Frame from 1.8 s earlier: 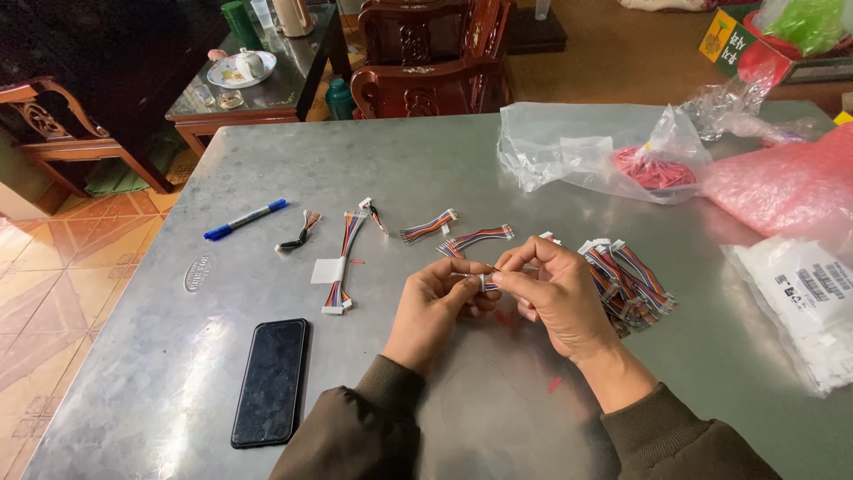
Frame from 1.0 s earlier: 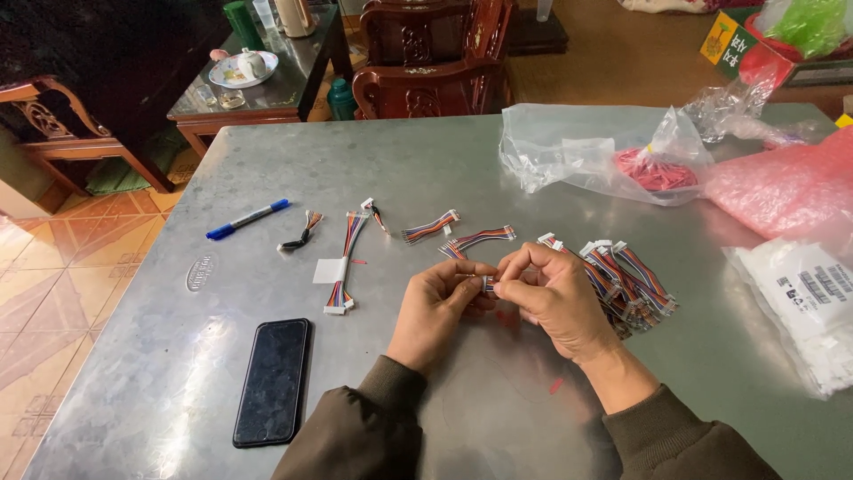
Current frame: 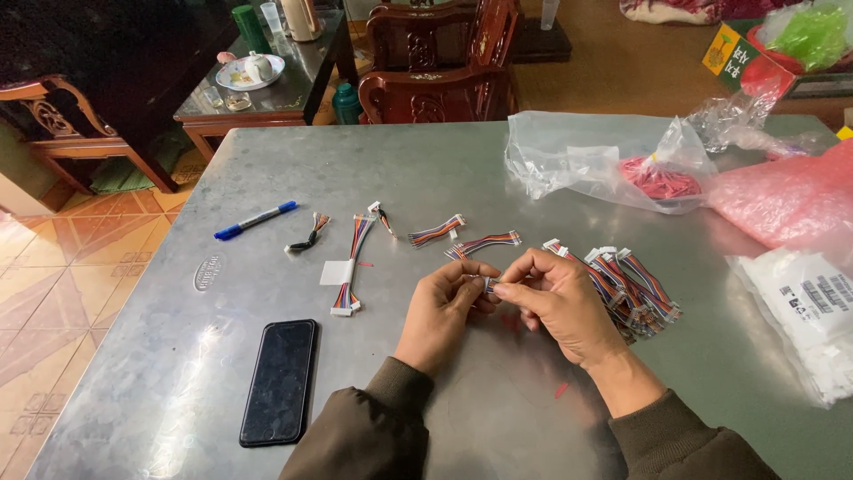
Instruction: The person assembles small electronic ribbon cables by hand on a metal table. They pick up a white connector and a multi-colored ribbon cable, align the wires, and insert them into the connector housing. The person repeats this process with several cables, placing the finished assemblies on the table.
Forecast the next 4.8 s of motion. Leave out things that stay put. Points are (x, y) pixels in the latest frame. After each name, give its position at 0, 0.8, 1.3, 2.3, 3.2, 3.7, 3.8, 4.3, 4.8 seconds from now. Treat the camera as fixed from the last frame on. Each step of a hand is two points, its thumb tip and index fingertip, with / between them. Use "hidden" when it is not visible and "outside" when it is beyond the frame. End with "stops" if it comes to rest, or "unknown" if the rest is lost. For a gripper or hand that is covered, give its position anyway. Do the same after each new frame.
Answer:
multicolored ribbon cable with white connector: (492, 287) (576, 281) hidden hidden hidden hidden hidden hidden hidden
multicolored ribbon cable: hidden hidden (480, 277) (508, 265) (491, 257) (526, 277) (530, 281) (532, 264) (520, 270)
multicolored ribbon cable: (488, 240) (488, 240) (488, 240) (473, 255) (488, 254) stops
left hand: (480, 281)/(495, 273) (483, 301)/(488, 285) (457, 300)/(465, 297) (470, 286)/(471, 271) (482, 273)/(480, 281) (465, 310)/(462, 302) (466, 309)/(464, 303) (489, 282)/(485, 267) (476, 269)/(481, 259)
right hand: (493, 290)/(498, 286) (579, 274)/(582, 270) (498, 302)/(495, 300) (512, 281)/(509, 279) (509, 260)/(512, 261) (515, 258)/(517, 266) (511, 263)/(516, 273) (511, 272)/(512, 268) (499, 273)/(503, 273)

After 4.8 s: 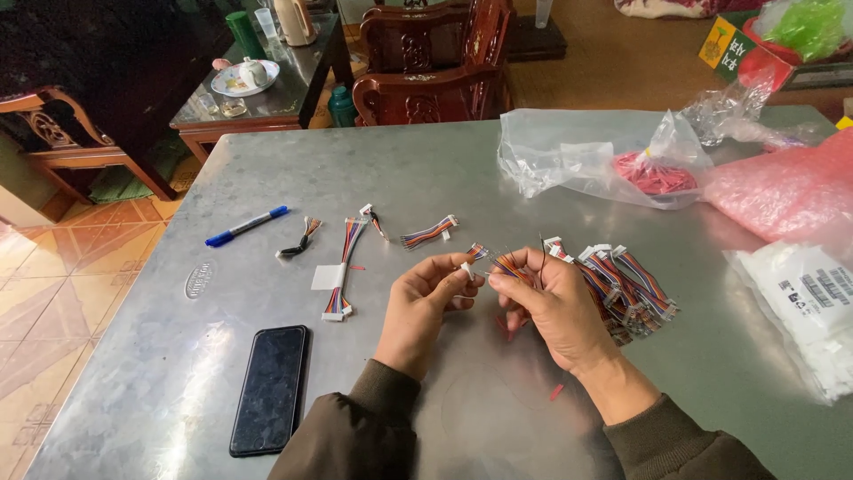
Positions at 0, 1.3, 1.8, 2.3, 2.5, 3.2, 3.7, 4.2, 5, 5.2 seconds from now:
multicolored ribbon cable: (509, 272) (498, 286) (501, 278) (508, 274) (509, 274) stops
small white connector housing: (468, 271) (473, 280) (481, 279) stops
left hand: (465, 272)/(471, 262) (461, 281)/(475, 268) (475, 276)/(481, 274) (476, 288)/(485, 265) (475, 289)/(486, 263) (477, 293)/(485, 269) (481, 282)/(485, 275) (479, 291)/(486, 266) stops
right hand: (487, 276)/(492, 276) (481, 296)/(484, 296) (485, 290)/(488, 290) (489, 284)/(498, 286) (489, 285)/(498, 285) (484, 289)/(493, 286) (486, 291)/(494, 286) (492, 288)/(501, 286) (488, 295)/(501, 294) (487, 295)/(500, 295)

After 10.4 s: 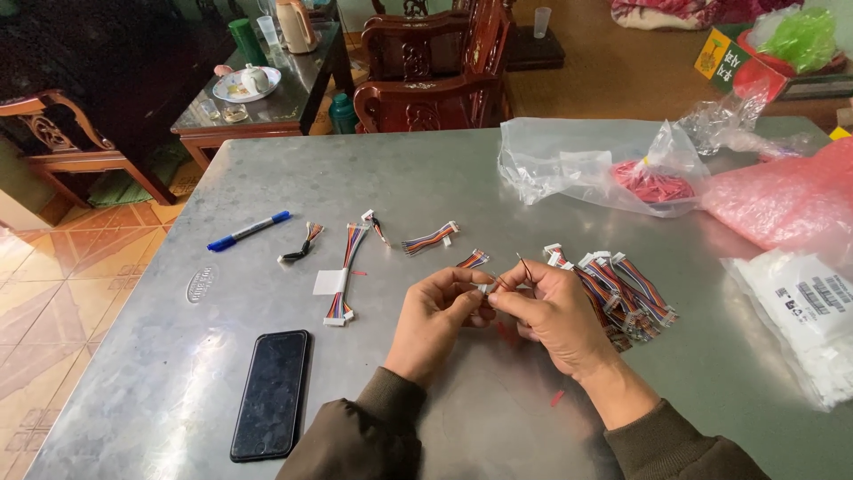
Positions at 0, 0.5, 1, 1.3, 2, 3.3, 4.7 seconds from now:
multicolored ribbon cable: (501, 285) (501, 287) (499, 289) (500, 290) (498, 290) (497, 294) (504, 304)

